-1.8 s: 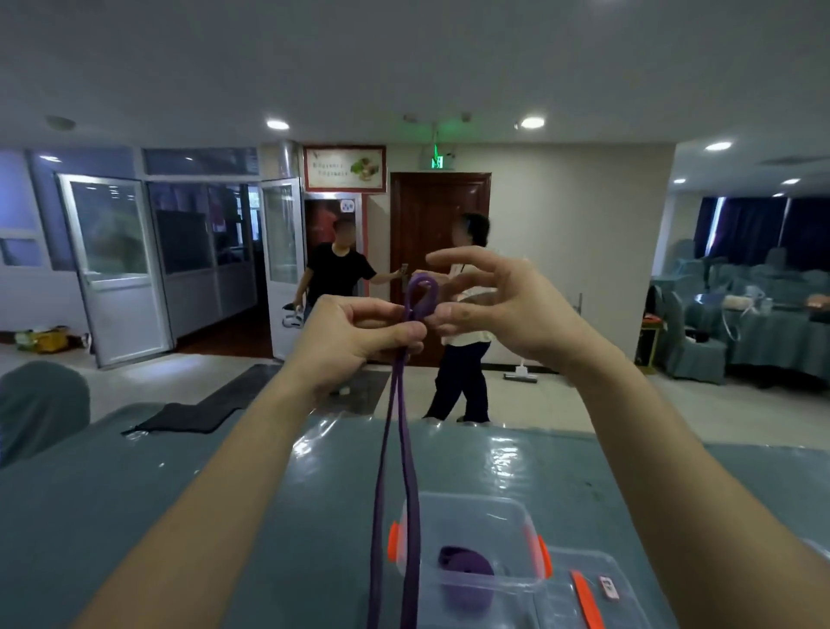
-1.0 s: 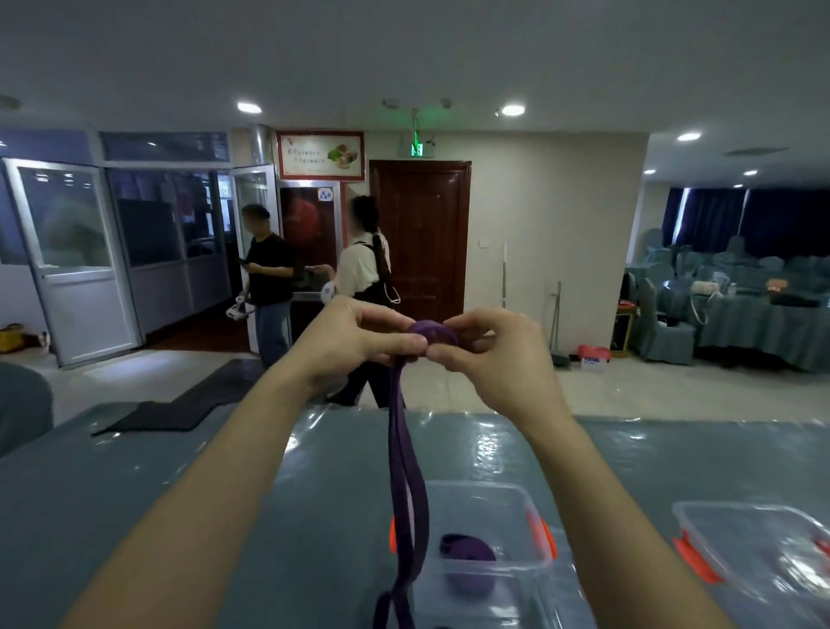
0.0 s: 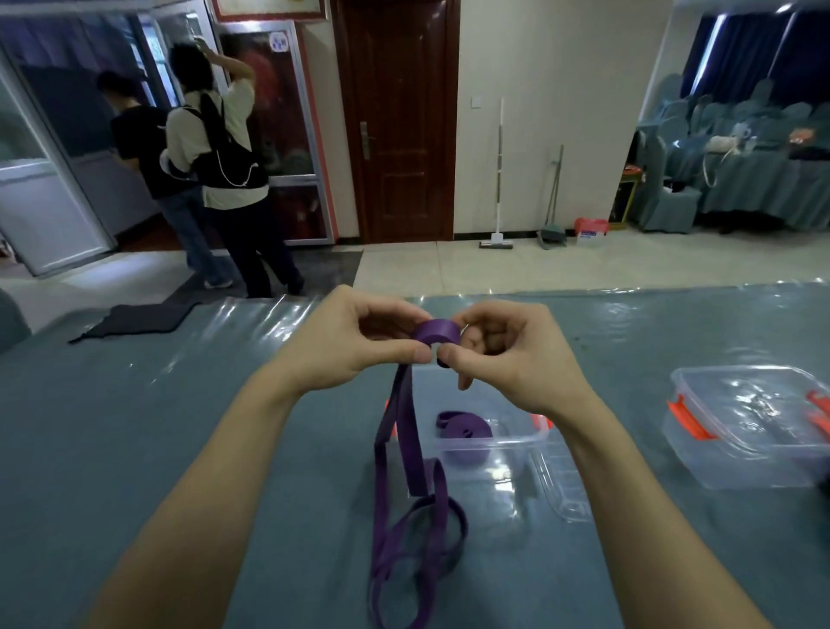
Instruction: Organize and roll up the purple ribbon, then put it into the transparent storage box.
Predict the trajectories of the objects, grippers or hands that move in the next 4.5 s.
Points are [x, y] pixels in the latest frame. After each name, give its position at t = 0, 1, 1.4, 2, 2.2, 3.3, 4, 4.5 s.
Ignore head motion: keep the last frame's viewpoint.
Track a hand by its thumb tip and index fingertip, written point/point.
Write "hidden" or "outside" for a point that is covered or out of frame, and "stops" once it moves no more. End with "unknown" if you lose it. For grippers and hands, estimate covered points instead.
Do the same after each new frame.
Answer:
purple ribbon: [433, 335] [428, 422] [439, 413] [433, 411] [430, 395] [453, 411] [492, 477] [491, 518]
left hand: [425, 356]/[432, 327] [426, 433]/[432, 408] [424, 436]/[426, 398] [423, 432]/[422, 405] [421, 408]/[424, 386] [452, 423]/[447, 398] [488, 497]/[484, 466] [498, 542]/[495, 511]
right hand: [440, 350]/[446, 337] [437, 450]/[443, 425] [444, 438]/[443, 409] [431, 444]/[430, 409] [436, 419]/[435, 376] [456, 435]/[456, 393] [507, 488]/[502, 470] [503, 537]/[502, 511]

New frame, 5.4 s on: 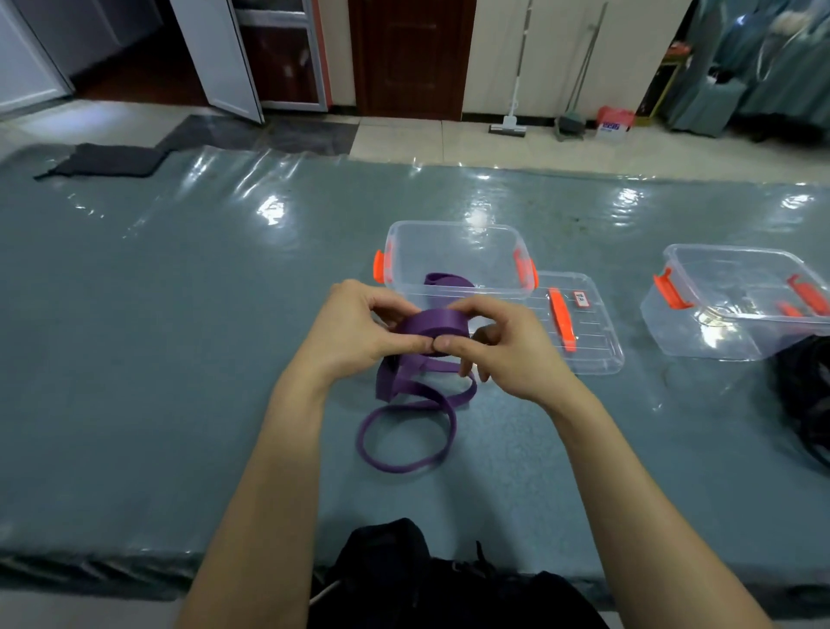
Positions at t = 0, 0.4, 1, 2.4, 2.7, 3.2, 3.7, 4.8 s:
purple ribbon: [433, 328] [443, 302] [471, 276] [533, 216] [544, 245] [591, 257] [584, 264] [626, 197]
left hand: [435, 344]/[427, 320] [448, 326]/[448, 298] [458, 294]/[452, 270] [499, 240]/[498, 211] [529, 254]/[520, 229] [572, 276]/[572, 242] [583, 261]/[564, 246] [609, 182]/[593, 172]
right hand: [438, 343]/[446, 320] [454, 329]/[457, 308] [482, 296]/[472, 282] [557, 227]/[542, 219] [553, 261]/[538, 251] [602, 275]/[604, 261] [586, 276]/[585, 247] [652, 211]/[628, 209]

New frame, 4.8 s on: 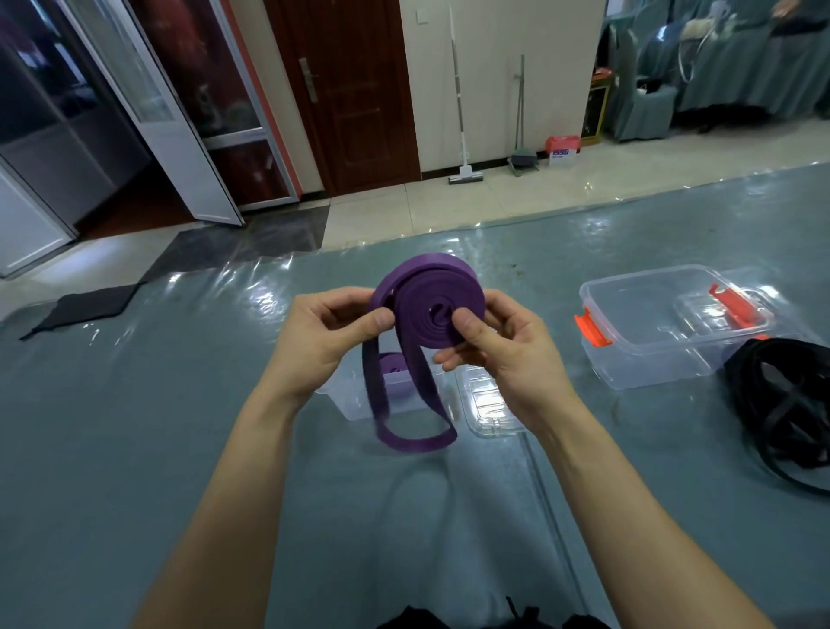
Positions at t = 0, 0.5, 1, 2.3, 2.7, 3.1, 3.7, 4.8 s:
purple ribbon: [431, 306] [430, 305] [423, 311] [423, 330] [416, 344] [405, 351] [431, 299] [406, 353]
left hand: [394, 307]/[396, 291] [382, 311]/[394, 299] [400, 328]/[395, 299] [399, 355]/[406, 324] [393, 356]/[399, 330] [384, 361]/[387, 337] [406, 322]/[402, 294] [403, 353]/[403, 335]
right hand: [456, 314]/[452, 306] [454, 312]/[449, 295] [445, 318]/[445, 297] [443, 310]/[441, 308] [437, 322]/[439, 333] [416, 357]/[425, 339] [459, 302]/[456, 298] [416, 395]/[414, 292]

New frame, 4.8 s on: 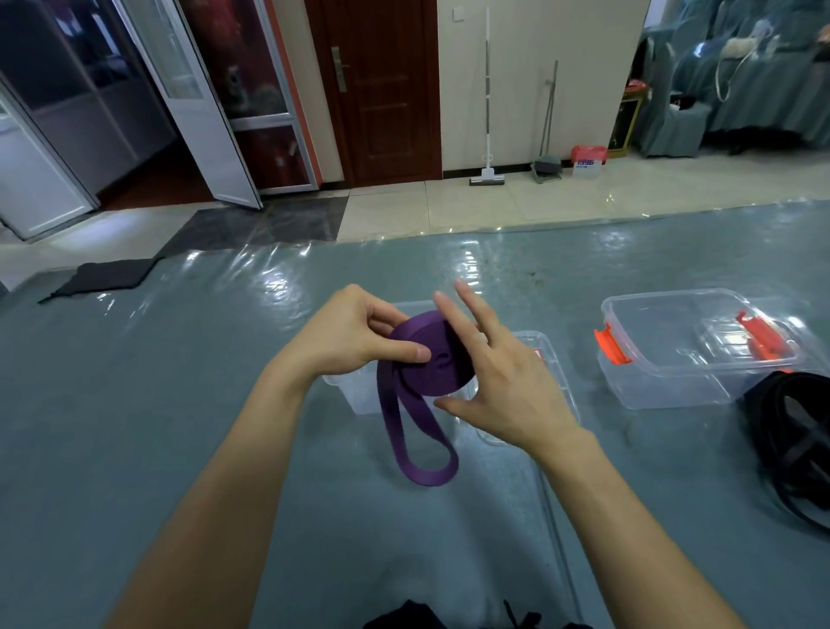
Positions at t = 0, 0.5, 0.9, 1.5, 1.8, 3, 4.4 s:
purple ribbon: [429, 354] [463, 330] [491, 334] [477, 371] [493, 367] [496, 358] [428, 398]
left hand: [427, 354]/[428, 335] [415, 413]/[417, 384] [398, 448]/[389, 443] [410, 456]/[413, 454] [384, 451]/[388, 459] [325, 424]/[344, 444] [416, 405]/[421, 381]
right hand: [434, 397]/[444, 293] [455, 357]/[493, 284] [471, 353]/[528, 294] [451, 393]/[505, 336] [473, 389]/[522, 333] [476, 379]/[524, 323] [430, 412]/[434, 365]

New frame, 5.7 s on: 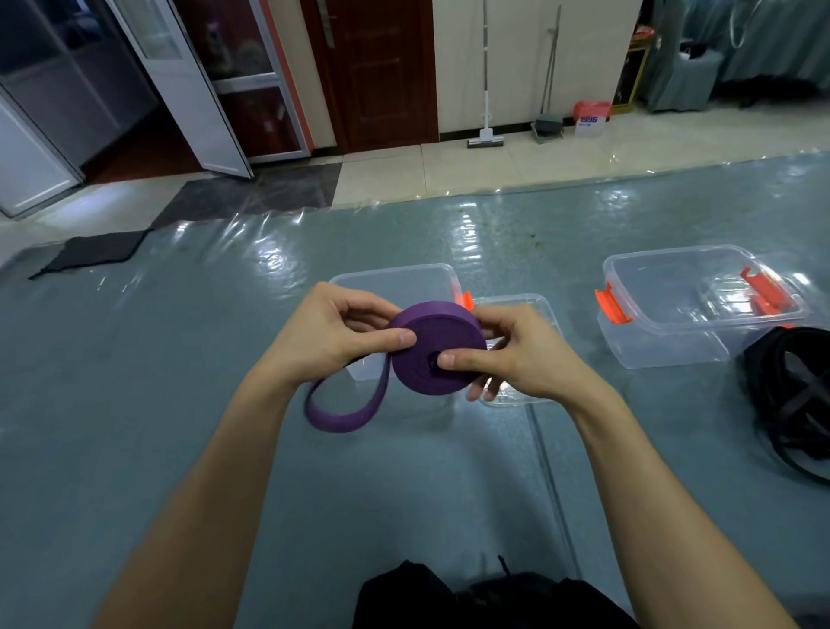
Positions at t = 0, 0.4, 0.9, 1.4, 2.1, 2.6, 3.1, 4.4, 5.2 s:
purple ribbon: [436, 346] [422, 351] [431, 309] [420, 325] [408, 346] [414, 312] [382, 323] [399, 325] [398, 334]
left hand: [411, 339]/[410, 320] [408, 342]/[410, 322] [393, 326]/[401, 295] [398, 317]/[394, 305] [395, 323]/[393, 309] [361, 289]/[369, 278] [355, 325]/[343, 299] [379, 327]/[389, 320] [382, 333]/[391, 328]
right hand: [437, 357]/[443, 333] [436, 335]/[443, 328] [456, 311]/[462, 295] [439, 327]/[439, 321] [423, 351]/[432, 337] [438, 321]/[438, 318] [390, 334]/[408, 330] [390, 347]/[421, 316] [388, 354]/[423, 322]

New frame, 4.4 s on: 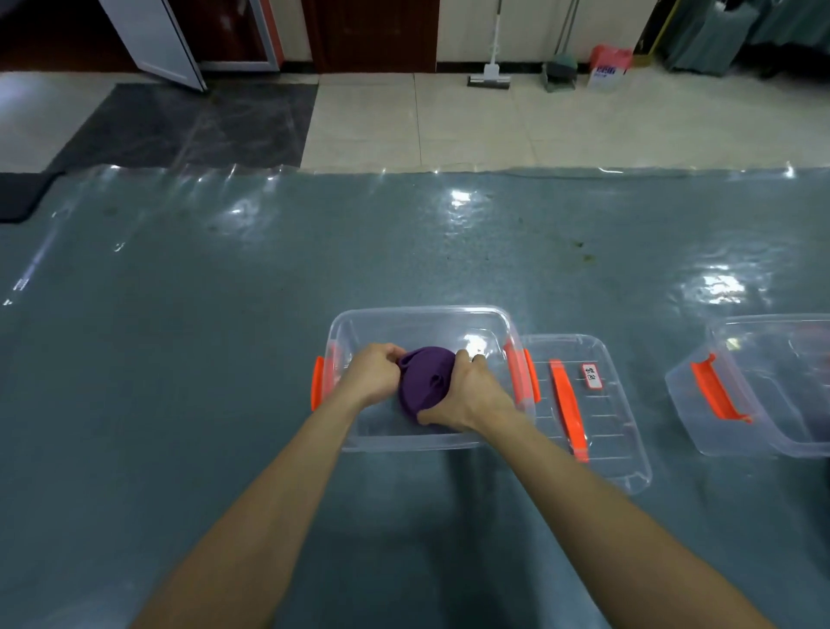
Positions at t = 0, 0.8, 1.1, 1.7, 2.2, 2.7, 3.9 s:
clear box lid with orange handle: [572, 411] [572, 411] [572, 411] [572, 411] [571, 412] [621, 324] [421, 367]
left hand: [397, 378]/[409, 366] [398, 380]/[408, 369] [389, 381]/[393, 370] [441, 406]/[427, 427] [432, 409]/[414, 443] [431, 389]/[423, 412] [334, 364]/[302, 369]
right hand: [418, 420]/[456, 370] [410, 420]/[452, 367] [409, 419]/[451, 370] [552, 376]/[534, 364] [560, 418]/[578, 427] [617, 351]/[636, 357] [501, 360]/[507, 375]

